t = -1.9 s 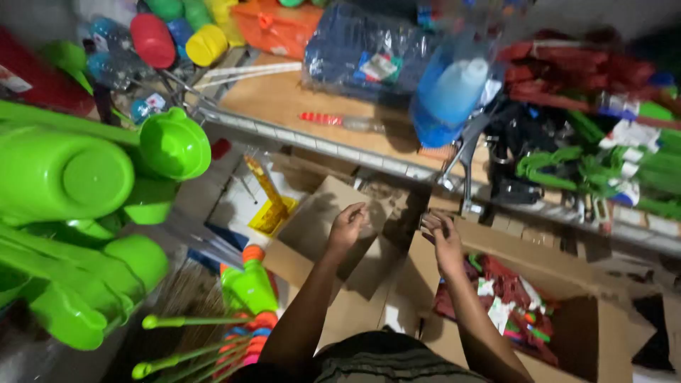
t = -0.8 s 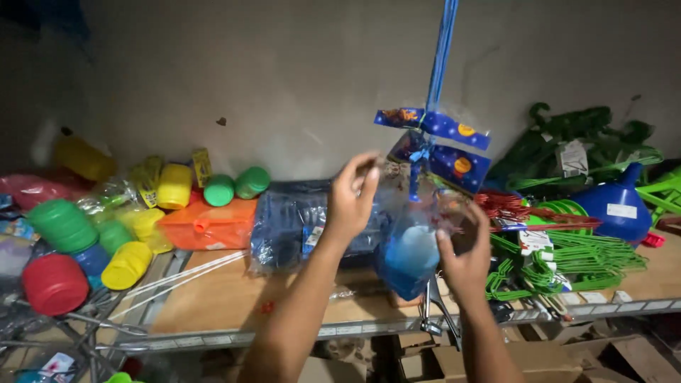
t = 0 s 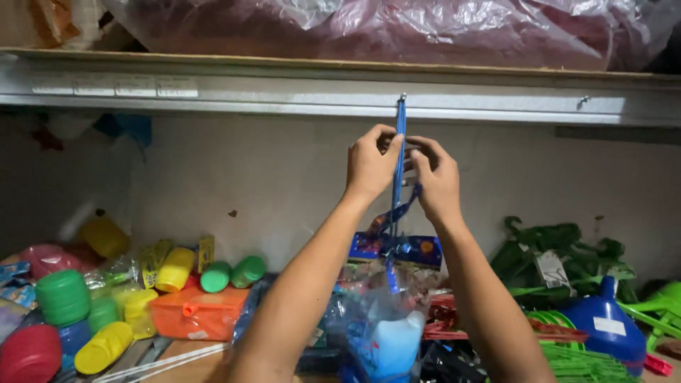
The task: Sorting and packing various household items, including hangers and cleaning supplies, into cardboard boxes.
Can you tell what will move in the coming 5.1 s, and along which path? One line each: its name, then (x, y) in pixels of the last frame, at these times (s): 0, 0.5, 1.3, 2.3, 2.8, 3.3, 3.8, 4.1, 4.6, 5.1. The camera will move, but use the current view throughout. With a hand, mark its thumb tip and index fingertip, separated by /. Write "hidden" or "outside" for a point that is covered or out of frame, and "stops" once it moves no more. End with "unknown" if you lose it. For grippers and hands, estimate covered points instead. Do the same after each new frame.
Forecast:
clear bag of blue plastic items with blue string: (387, 314) (394, 305) outside outside outside outside outside outside outside outside
left hand: (402, 135)/(396, 134) (400, 116)/(394, 117) outside/(444, 336) outside outside outside outside outside outside outside
right hand: (414, 152)/(407, 140) (432, 119)/(429, 121) (457, 240)/(454, 254) outside outside outside outside outside outside outside

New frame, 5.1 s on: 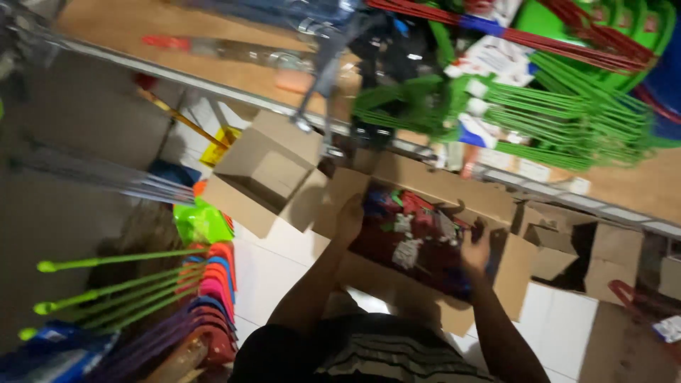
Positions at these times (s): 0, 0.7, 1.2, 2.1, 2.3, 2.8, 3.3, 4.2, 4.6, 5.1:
pack of colorful clothespins with white label: outside outside outside outside outside outside outside outside outside (262, 9)
left hand: (362, 208)/(359, 194) (281, 181)/(282, 173) (272, 52)/(274, 26) outside (328, 2)/outside outside outside outside outside (332, 76)/(331, 39)
right hand: (467, 227)/(481, 218) (319, 194)/(321, 177) (341, 85)/(342, 53) (353, 14)/outside (347, 16)/outside outside outside outside outside (428, 74)/(443, 48)

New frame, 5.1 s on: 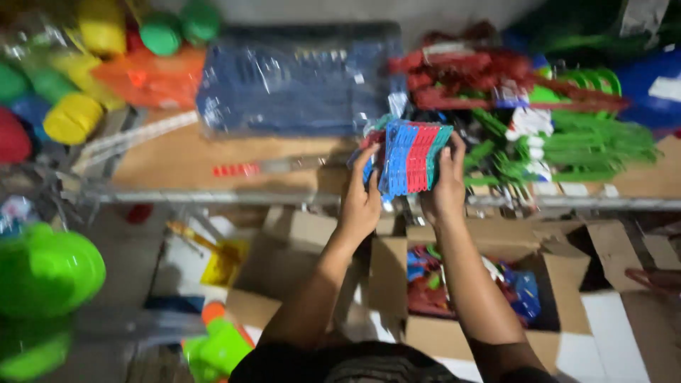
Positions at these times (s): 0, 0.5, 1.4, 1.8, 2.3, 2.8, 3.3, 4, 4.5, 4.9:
pack of colorful clothespins with white label: (371, 151) (413, 219) (536, 288) (589, 270) (581, 268) (560, 267) (499, 263) (427, 258) (420, 252) (419, 251)
pack of blue, red and teal clothespins: (413, 157) (453, 226) (657, 273) (616, 301) (657, 253) (595, 279) (512, 268) (431, 261) (422, 252) (421, 252)
left hand: (375, 171)/(369, 146) (405, 225)/(406, 208) (505, 271)/(500, 249) (558, 266)/(557, 246) (553, 253)/(544, 235) (555, 278)/(529, 241) (485, 263)/(451, 243) (419, 268)/(409, 261) (417, 264)/(406, 250) (415, 257)/(405, 253)
right hand: (444, 151)/(446, 131) (457, 223)/(482, 195) (661, 246)/(655, 219) (615, 269)/(610, 258) (677, 234)/(653, 217) (599, 250)/(584, 231) (514, 269)/(501, 250) (437, 263)/(434, 255) (424, 259)/(437, 244) (424, 256)/(432, 252)

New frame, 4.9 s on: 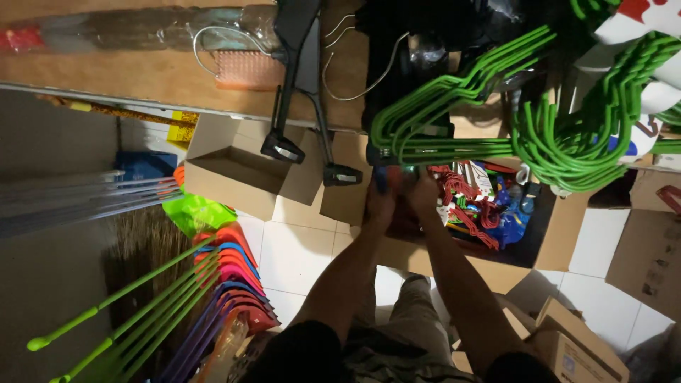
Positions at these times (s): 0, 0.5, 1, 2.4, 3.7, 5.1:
pack of colorful clothespins with white label: (394, 174) (396, 174) (397, 176) (406, 198) stops
pack of blue, red and teal clothespins: (397, 176) (399, 175) (399, 177) (407, 199) stops
long plastic-wrapped tool with red handle: (133, 30) (133, 30) (133, 30) (133, 30) (133, 30) (394, 251)
left hand: (390, 178)/(380, 169) (385, 183)/(384, 180) (386, 189)/(395, 185) (389, 247)/(380, 237) (98, 95)/(56, 54) (282, 249)/(285, 227)
right hand: (404, 176)/(415, 171) (404, 184)/(412, 179) (411, 190)/(418, 183) (478, 240)/(479, 229) (154, 146)/(113, 92) (475, 253)/(472, 251)

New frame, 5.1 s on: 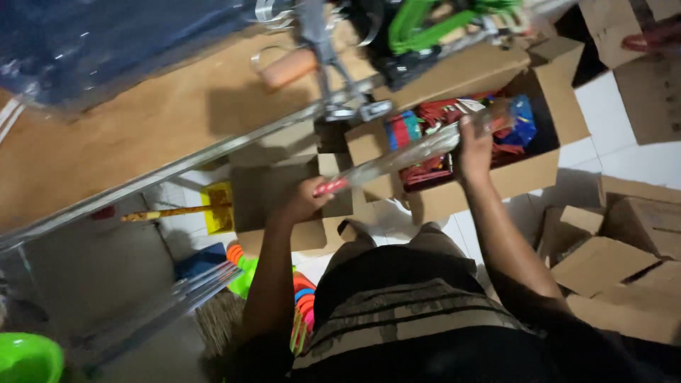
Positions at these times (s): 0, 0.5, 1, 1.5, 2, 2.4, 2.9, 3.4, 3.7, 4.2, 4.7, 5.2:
long plastic-wrapped tool with red handle: (410, 156) (444, 163) (467, 152) (463, 167) hidden hidden hidden hidden hidden hidden hidden hidden
large open cardboard box of hangers: (466, 133) (466, 133) (466, 133) (463, 130) (453, 147) (515, 102) stops
left hand: (335, 198)/(329, 187) (393, 185)/(390, 184) (431, 155)/(420, 155) (400, 186)/(387, 182) (414, 200)/(403, 190) (420, 147)/(402, 145) (517, 65)/(503, 55) outside outside outside outside outside
right hand: (460, 120)/(458, 122) (498, 136)/(502, 137) (501, 143)/(523, 120) (526, 142)/(544, 126) (515, 148)/(514, 142) (530, 103)/(526, 89) (626, 9)/outside outside outside outside outside outside

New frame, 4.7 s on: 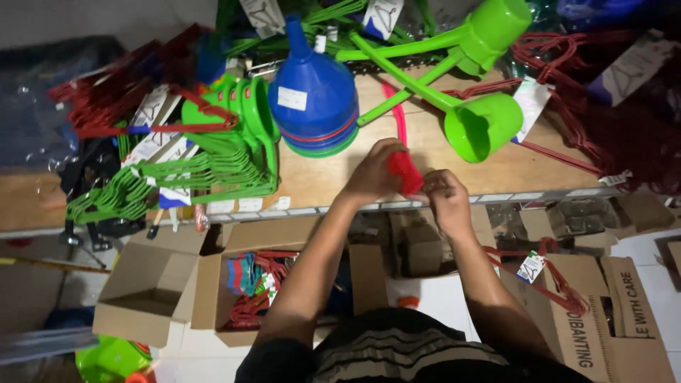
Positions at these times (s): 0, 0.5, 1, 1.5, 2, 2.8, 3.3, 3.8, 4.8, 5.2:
pink long-handled brush: (400, 133) (356, 135) (363, 140) (360, 135) (299, 215) (299, 267) (323, 250) (302, 255) (311, 257) (305, 298)
green long-handled water dipper: (473, 126) (473, 126) (477, 147) (482, 131) (478, 121) (446, 128) (420, 133) (443, 80) hidden hidden
left hand: (402, 173)/(408, 154) (345, 143)/(338, 135) (360, 149)/(349, 141) (356, 143)/(346, 135) (251, 219)/(261, 212) (261, 265)/(268, 260) (285, 234)/(296, 235) (263, 244)/(279, 243) (285, 259)/(293, 254) (280, 305)/(277, 299)
right hand: (427, 189)/(425, 181) (468, 168)/(478, 158) (518, 144)/(522, 130) (480, 157)/(497, 134) (489, 152)/(511, 130) (481, 147)/(484, 143) (420, 170)/(423, 152) (426, 95)/(449, 74) (358, 262)/(353, 248) (352, 293)/(347, 288)

